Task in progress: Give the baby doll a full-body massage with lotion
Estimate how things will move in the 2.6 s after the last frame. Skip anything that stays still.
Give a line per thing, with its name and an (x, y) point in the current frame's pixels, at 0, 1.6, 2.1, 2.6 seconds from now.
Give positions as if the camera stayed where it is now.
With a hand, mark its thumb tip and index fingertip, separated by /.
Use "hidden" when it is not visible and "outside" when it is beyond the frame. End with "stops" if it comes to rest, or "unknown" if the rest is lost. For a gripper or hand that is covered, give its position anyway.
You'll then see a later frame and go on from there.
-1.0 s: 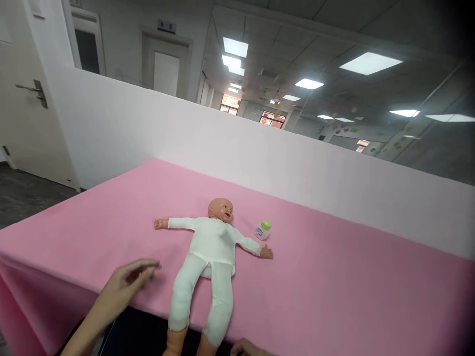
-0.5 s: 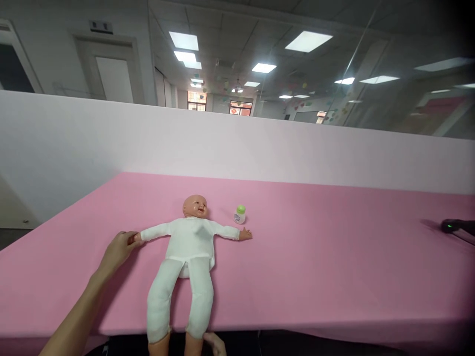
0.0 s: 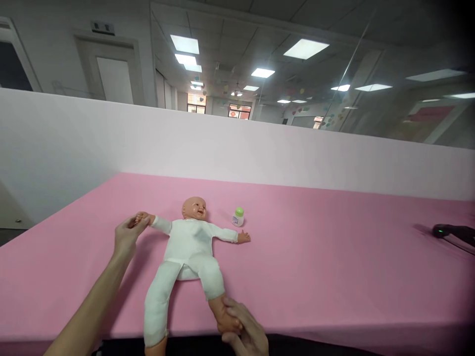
left hand: (150, 219)/(146, 215) (193, 229)/(197, 227) (147, 217)/(145, 218) (173, 219)/(170, 217)
right hand: (218, 332)/(221, 308) (198, 278)/(199, 263) unknown

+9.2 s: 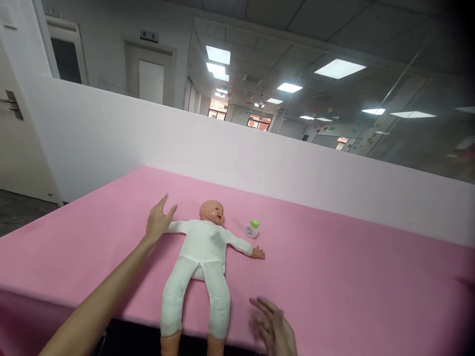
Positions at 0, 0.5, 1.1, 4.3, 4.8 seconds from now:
left hand: (175, 206)/(168, 196) (218, 214)/(205, 197) (214, 215)/(202, 200) unknown
right hand: (271, 293)/(252, 287) (239, 235)/(222, 239) (222, 222)/(213, 226) (202, 227)/(208, 224) unknown

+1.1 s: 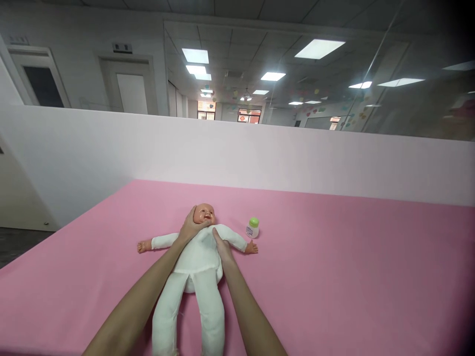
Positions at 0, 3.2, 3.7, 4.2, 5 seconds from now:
baby doll in white outfit: (199, 253) (208, 251) (206, 255) (205, 260) (207, 260)
right hand: (216, 227)/(208, 232) (196, 235)/(203, 231) unknown

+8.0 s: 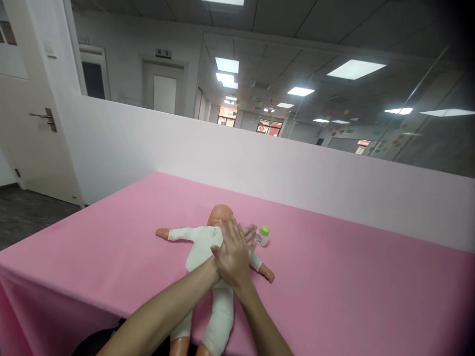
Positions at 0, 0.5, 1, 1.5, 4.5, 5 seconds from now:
left hand: (226, 229)/(236, 224) (206, 238)/(230, 227) (224, 237)/(229, 232) (211, 234)/(211, 237) unknown
right hand: (213, 241)/(222, 218) (203, 247)/(213, 223) (222, 238)/(217, 229) (226, 238)/(223, 242) (224, 271)/(225, 280) (218, 265)/(218, 277)

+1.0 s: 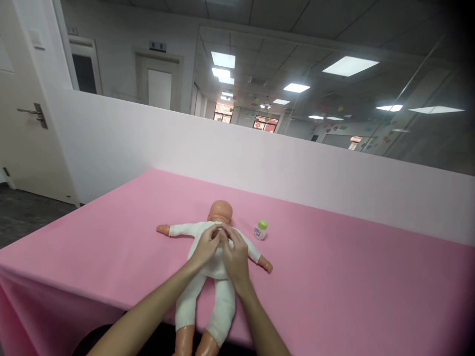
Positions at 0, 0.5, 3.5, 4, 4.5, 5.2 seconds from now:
left hand: (225, 231)/(229, 226) (211, 229)/(211, 231) unknown
right hand: (223, 232)/(218, 223) (227, 232)/(224, 236) (225, 264)/(227, 272) (220, 258)/(220, 269) (224, 231)/(220, 233) (223, 238)/(221, 242)

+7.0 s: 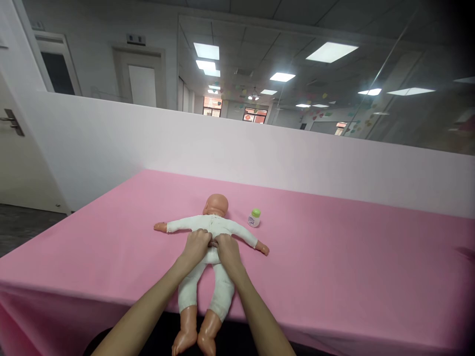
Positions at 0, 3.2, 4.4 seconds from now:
left hand: (209, 240)/(208, 246) (205, 235)/(205, 243) (203, 250)/(205, 257)

